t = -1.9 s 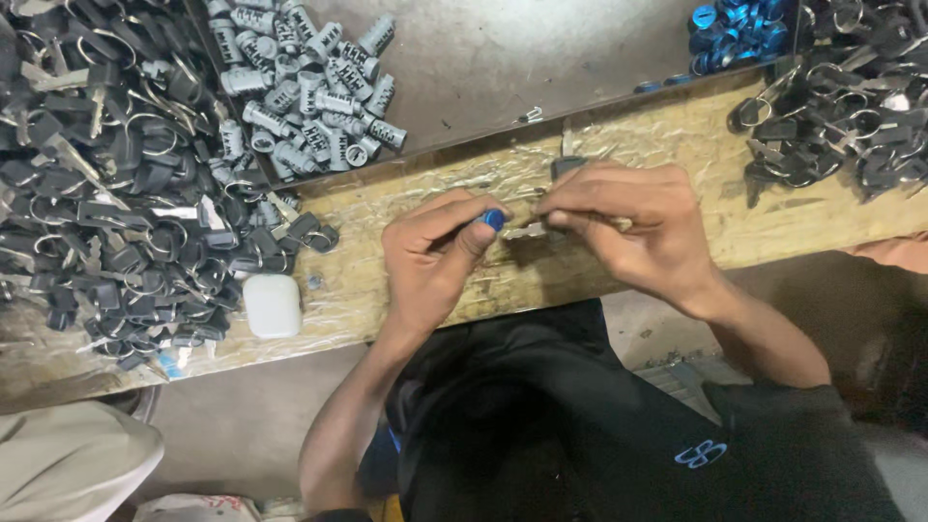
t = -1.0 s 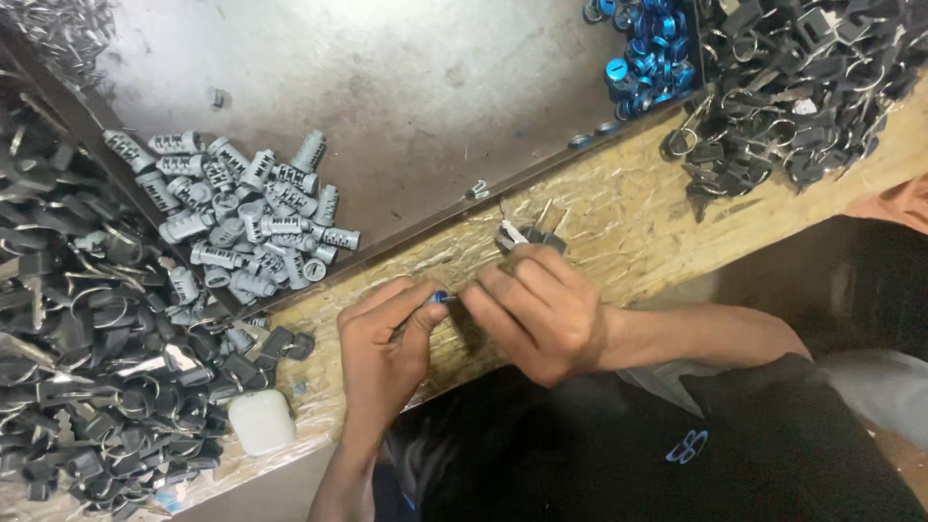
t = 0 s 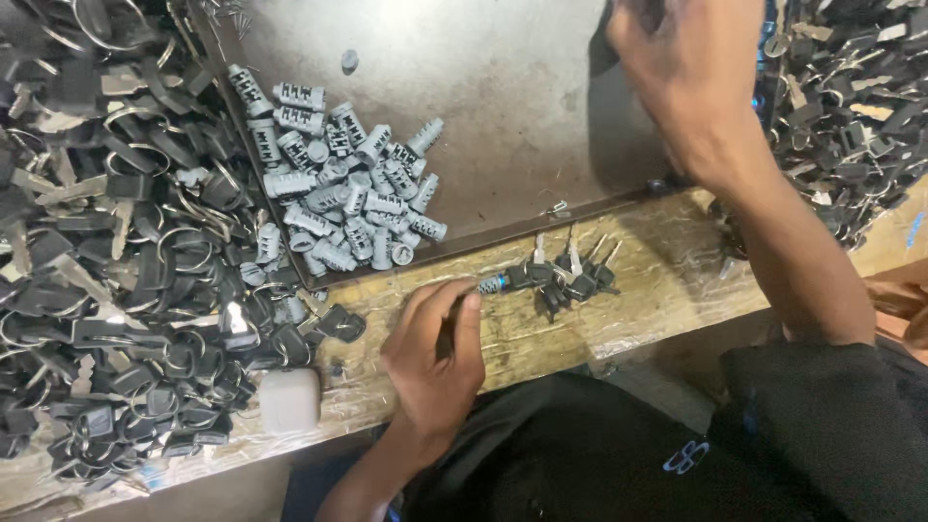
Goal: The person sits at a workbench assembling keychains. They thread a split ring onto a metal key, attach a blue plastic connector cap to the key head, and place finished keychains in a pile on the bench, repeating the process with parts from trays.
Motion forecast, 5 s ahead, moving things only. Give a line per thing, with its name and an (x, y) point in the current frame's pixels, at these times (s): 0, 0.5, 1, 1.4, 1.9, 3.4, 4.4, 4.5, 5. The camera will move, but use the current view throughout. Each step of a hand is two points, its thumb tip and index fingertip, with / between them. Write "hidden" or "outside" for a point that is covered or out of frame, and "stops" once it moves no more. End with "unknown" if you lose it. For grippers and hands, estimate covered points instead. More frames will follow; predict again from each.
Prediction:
left hand: (475, 298)/(468, 283) (478, 292)/(491, 279) (491, 311)/(488, 306) (489, 327)/(499, 332) (510, 331)/(514, 329) (505, 303)/(516, 301) (530, 331)/(541, 323) (524, 327)/(536, 319) (507, 312)/(515, 305)

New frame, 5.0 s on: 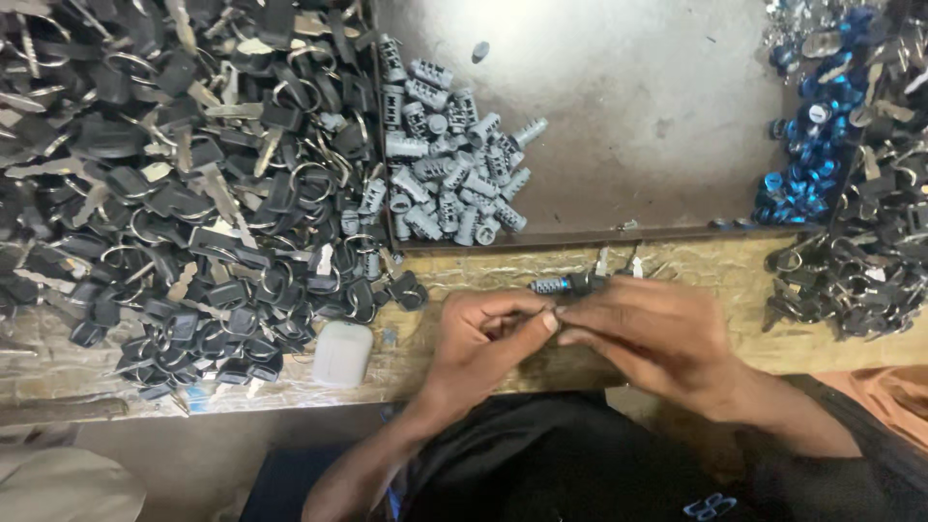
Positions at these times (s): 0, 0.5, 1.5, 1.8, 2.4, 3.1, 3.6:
grey lock cylinder: (529, 130) (617, 165) (592, 335) (584, 344) (537, 309) (581, 369) (557, 355)
blue metal cap: hidden hidden hidden hidden (703, 139) (591, 364) (558, 349)
left hand: (555, 322)/(564, 317) (528, 300)/(538, 306) (582, 331)/(575, 330) (581, 349)/(575, 335) (524, 310)/(532, 298) (580, 369)/(571, 359) (556, 341)/(557, 326)
right hand: (584, 315)/(576, 292) (624, 177)/(617, 144) (591, 338)/(610, 319) (570, 354)/(593, 334) (710, 157)/(723, 136) (585, 372)/(599, 351) (575, 354)/(587, 326)

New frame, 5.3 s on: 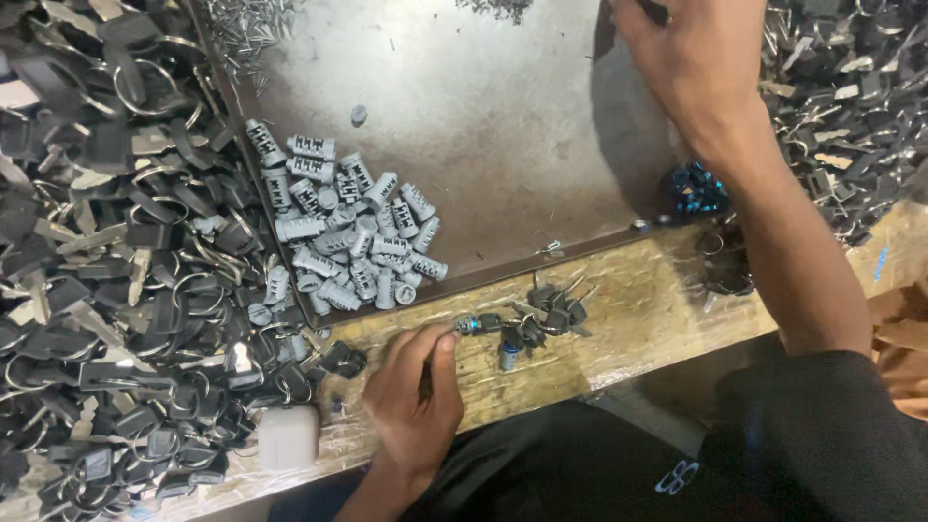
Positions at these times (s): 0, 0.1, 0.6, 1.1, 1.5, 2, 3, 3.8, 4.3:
left hand: (445, 334)/(443, 324) (448, 330)/(447, 323) (506, 332)/(503, 323) (494, 320)/(496, 312) (506, 321)/(517, 322) (455, 323)/(459, 316) (516, 347)/(521, 346) (474, 326)/(470, 318) (526, 342)/(537, 335)
right hand: (628, 17)/(630, 3) (622, 40)/(621, 31) (608, 98)/(608, 89) (584, 64)/(593, 56) (538, 327)/(528, 305) (485, 35)/(484, 19) (537, 344)/(528, 338) (604, 53)/(591, 50) (548, 348)/(563, 342)

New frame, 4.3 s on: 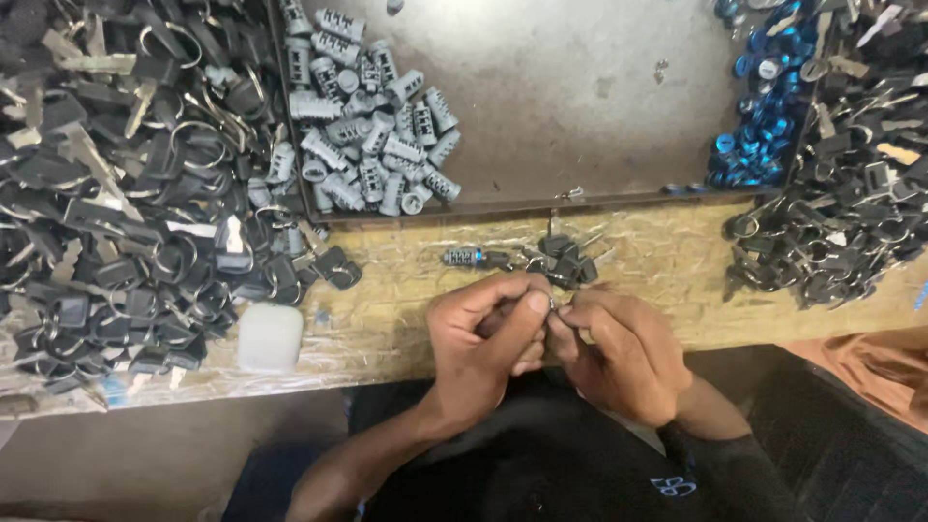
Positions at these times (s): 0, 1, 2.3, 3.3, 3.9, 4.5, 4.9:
grey lock cylinder: (438, 109) (438, 109) (446, 110) (540, 314) (544, 321) (461, 280) (471, 283)
blue metal cap: hidden hidden hidden hidden hidden outside (624, 61)
left hand: (534, 302)/(547, 298) (510, 297)/(524, 291) (468, 267)/(469, 266) (517, 308)/(526, 313) (545, 323)/(536, 313) (447, 276)/(457, 267) (461, 284)/(467, 273)
right hand: (556, 308)/(574, 302) (526, 312)/(521, 283) (481, 113)/(467, 53) (549, 312)/(540, 288) (549, 322)/(542, 297) outside (639, 94)/(644, 72)

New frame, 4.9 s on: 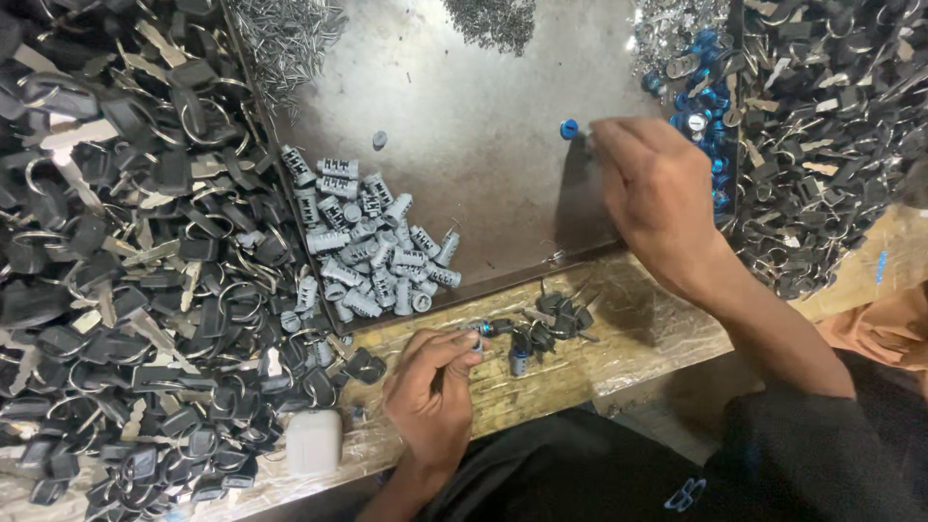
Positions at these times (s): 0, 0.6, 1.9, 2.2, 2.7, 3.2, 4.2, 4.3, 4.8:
bunch of black-headed keys: (551, 320) (551, 320) (565, 332) (583, 360) (552, 337) (521, 314) stops
blue-capped lock cylinder: (480, 328) (480, 328) (509, 326) (566, 333) hidden hidden hidden hidden hidden
grey lock cylinder: (519, 361) (519, 361) (515, 356) (550, 349) hidden hidden hidden hidden hidden
grey lock cylinder: (476, 344) (512, 365) (474, 365) (517, 371) hidden hidden (456, 325) stops
blue metal cap: (519, 351) (519, 351) (525, 351) (560, 354) hidden hidden hidden hidden hidden
blue metal cap: (568, 129) (525, 365) (481, 363) (524, 371) hidden hidden (469, 321) stops
left hand: (466, 343)/(470, 334) (507, 362)/(503, 356) (483, 363)/(478, 346) (526, 366)/(525, 348) (493, 351)/(497, 332) (491, 337)/(486, 311) (473, 348)/(467, 341) (468, 349)/(463, 342) (525, 366)/(531, 368)
right hand: (588, 154)/(588, 136) (535, 371)/(537, 356) (599, 363)/(602, 346) (604, 346)/(599, 341) (526, 353)/(520, 343) (625, 164)/(623, 153) (597, 225)/(590, 207) (589, 228)/(578, 210) (586, 368)/(576, 362)

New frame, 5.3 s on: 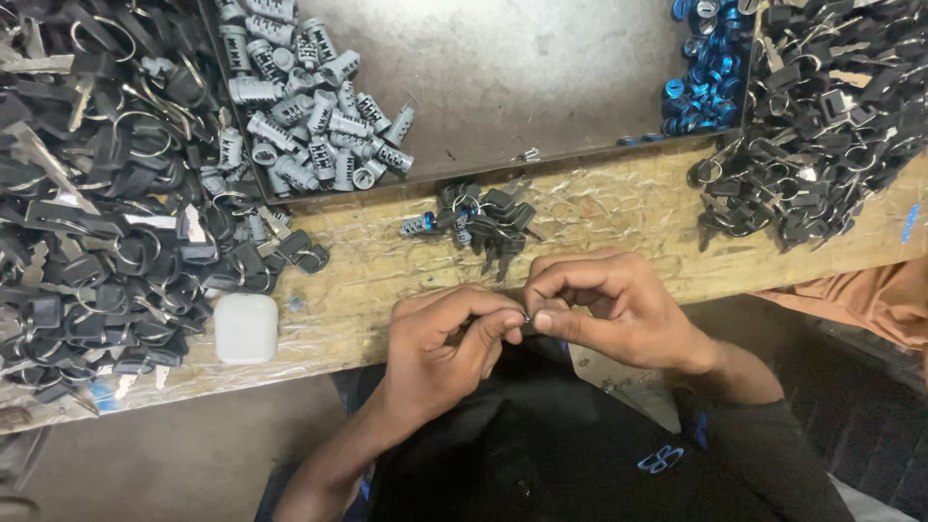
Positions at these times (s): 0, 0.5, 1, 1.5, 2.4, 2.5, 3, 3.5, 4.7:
grey lock cylinder: (399, 125) (399, 125) (399, 125) (399, 125) (399, 125) (399, 125) (394, 125) (494, 257) (534, 310)
left hand: (517, 314)/(519, 313) (485, 285)/(484, 277) (467, 271)/(466, 271) (460, 257)/(462, 258) (479, 287)/(491, 277) (479, 278)/(488, 270) (457, 254)/(459, 254) (476, 275)/(489, 289) (511, 295)/(504, 297)
right hand: (538, 328)/(534, 324) (513, 276)/(508, 258) unknown

